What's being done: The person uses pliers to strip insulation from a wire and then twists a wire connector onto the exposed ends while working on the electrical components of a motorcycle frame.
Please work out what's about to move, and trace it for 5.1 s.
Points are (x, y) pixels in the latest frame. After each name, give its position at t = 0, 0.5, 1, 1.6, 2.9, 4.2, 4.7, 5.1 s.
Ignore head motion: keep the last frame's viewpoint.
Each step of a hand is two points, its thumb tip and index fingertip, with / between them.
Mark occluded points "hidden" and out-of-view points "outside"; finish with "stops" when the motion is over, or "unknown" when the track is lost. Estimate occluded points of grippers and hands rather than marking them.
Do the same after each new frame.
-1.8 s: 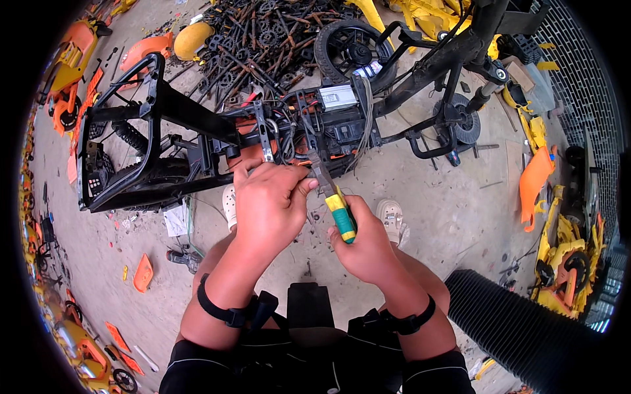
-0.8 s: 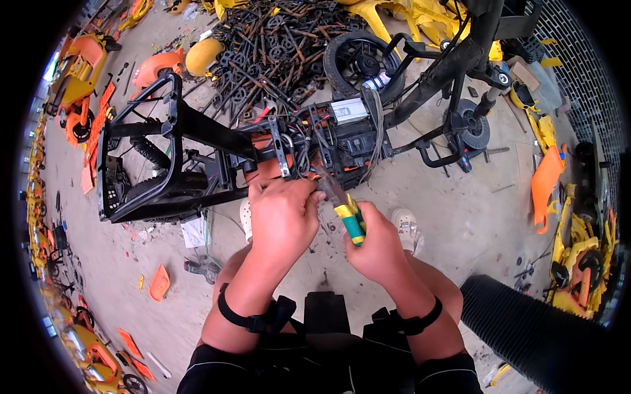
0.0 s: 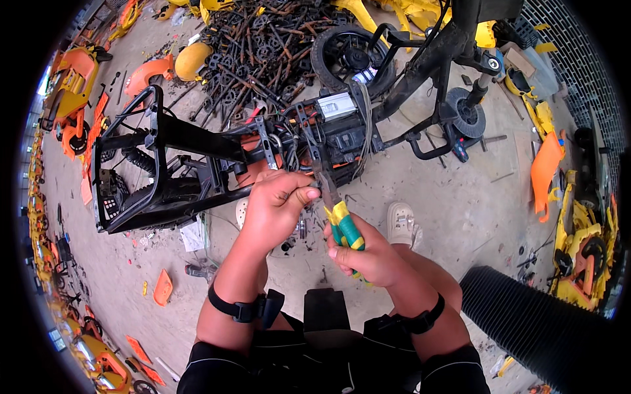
green and yellow handled pliers: (336, 211) (336, 206) (346, 203) (375, 185) (351, 215) (345, 220) (332, 237) (355, 214)
left hand: (317, 191)/(311, 187) (316, 186)/(315, 192) (304, 187)/(307, 218) (308, 189)/(322, 188) (326, 199)/(318, 190) (315, 199)/(309, 195) (325, 197)/(327, 197) (323, 194)/(318, 182)
right hand: (330, 252)/(327, 234) (338, 247)/(331, 221) (354, 223)/(356, 190) (366, 225)/(359, 192) (362, 250)/(350, 209) (348, 255)/(340, 217) (333, 269)/(321, 235) (359, 256)/(348, 215)

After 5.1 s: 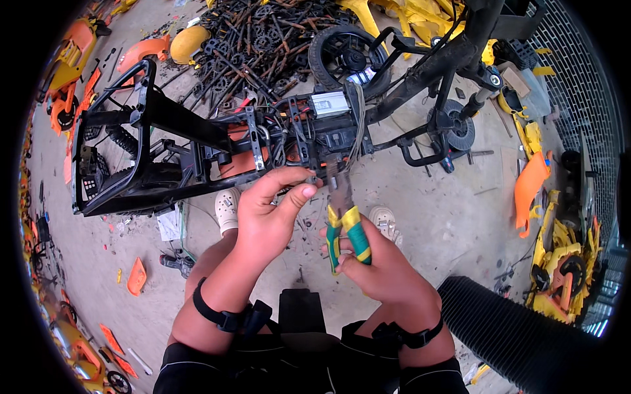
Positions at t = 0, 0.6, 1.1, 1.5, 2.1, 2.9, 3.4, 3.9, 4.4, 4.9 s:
green and yellow handled pliers: (344, 215) (339, 218) (335, 219) (333, 219) (333, 220) (329, 217) (330, 214) (332, 210) (333, 212) (331, 219)
left hand: (313, 191)/(309, 178) (315, 197)/(310, 187) (311, 197)/(305, 189) (306, 198)/(300, 192) (311, 197)/(304, 187) (308, 192)/(306, 193) (306, 188)/(306, 186) (313, 187)/(306, 177) (308, 187)/(304, 182) (306, 194)/(302, 191)
right hand: (345, 259)/(336, 216) (344, 259)/(338, 209) (340, 260)/(335, 211) (340, 260)/(334, 209) (329, 257)/(328, 213) (328, 249)/(329, 205) (330, 245)/(331, 202) (333, 247)/(330, 199) (338, 250)/(334, 201) (330, 257)/(332, 200)

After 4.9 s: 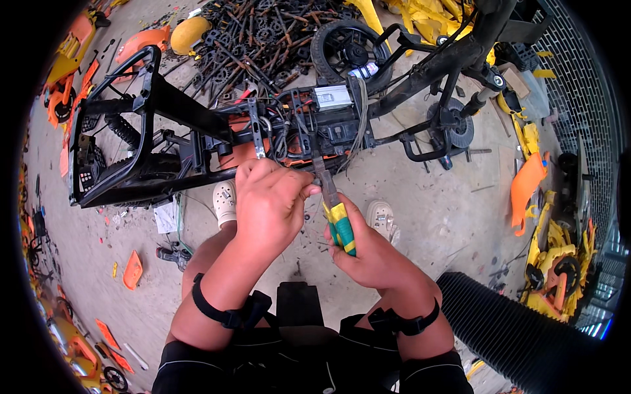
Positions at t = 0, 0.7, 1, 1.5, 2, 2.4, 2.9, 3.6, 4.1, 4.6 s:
green and yellow handled pliers: (334, 211) (344, 213) (349, 223) (353, 224) (357, 222) (354, 215) (345, 219) (347, 224) (348, 221) (341, 224)
small dark metal connector piece: (317, 182) (325, 178) (335, 186) (339, 189) (344, 189) (338, 188) (326, 186) (331, 192) (333, 190) (326, 193)
left hand: (311, 185)/(307, 183) (323, 184)/(321, 185) (329, 190)/(328, 194) (331, 196)/(329, 198) (337, 189)/(341, 208) (330, 191)/(338, 208) (322, 195)/(323, 183) (329, 199)/(328, 189) (331, 197)/(328, 188) (320, 194)/(318, 192)
right hand: (333, 250)/(336, 192) (331, 255)/(343, 197) (329, 258)/(348, 204) (341, 255)/(359, 201) (349, 245)/(361, 197) (341, 243)/(356, 191) (332, 255)/(340, 205) (342, 255)/(348, 208) (341, 253)/(353, 204) (335, 260)/(349, 205)

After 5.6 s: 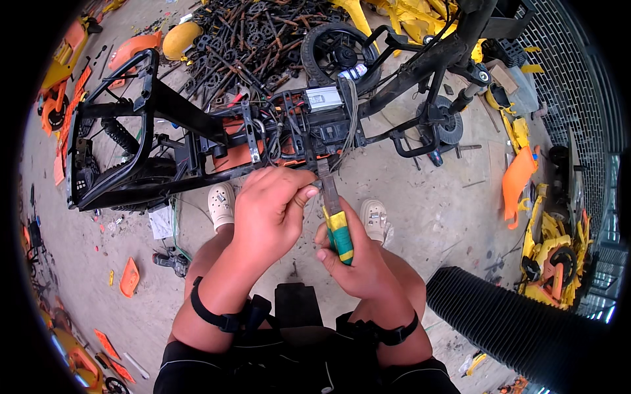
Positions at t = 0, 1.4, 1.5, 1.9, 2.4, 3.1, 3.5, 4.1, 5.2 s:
small dark metal connector piece: (317, 183) (327, 185) (328, 185) (327, 185) (319, 188) (317, 179) (322, 183) (325, 185) (335, 191)
left hand: (311, 189)/(310, 183) (326, 192)/(323, 182) (327, 192)/(324, 182) (323, 191)/(320, 183) (309, 192)/(313, 187) (317, 187)/(314, 179) (320, 190)/(316, 178) (326, 193)/(320, 182) (329, 200)/(328, 191)
right hand: (321, 254)/(330, 199) (334, 251)/(336, 207) (336, 251)/(338, 206) (334, 250)/(345, 200) (330, 254)/(338, 203) (331, 241)/(344, 207) (333, 255)/(330, 209) (338, 257)/(337, 210) (334, 262)/(342, 199)

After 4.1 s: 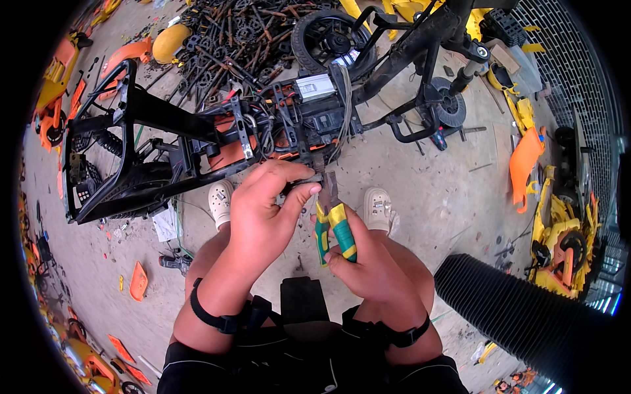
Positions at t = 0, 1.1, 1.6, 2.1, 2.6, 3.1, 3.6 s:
small dark metal connector piece: (312, 179) (321, 185) (317, 194) (311, 191) (312, 189) (313, 185) (310, 184)
left hand: (314, 188)/(306, 176) (315, 196)/(312, 186) (309, 202)/(306, 192) (307, 200)/(300, 190) (306, 196)/(302, 188) (305, 191)/(304, 185) (305, 188)/(299, 185)
right hand: (333, 254)/(329, 204) (328, 260)/(333, 192) (317, 258)/(326, 199) (317, 258)/(320, 201) (328, 261)/(328, 195) (325, 261)/(329, 193) (309, 257)/(310, 211)

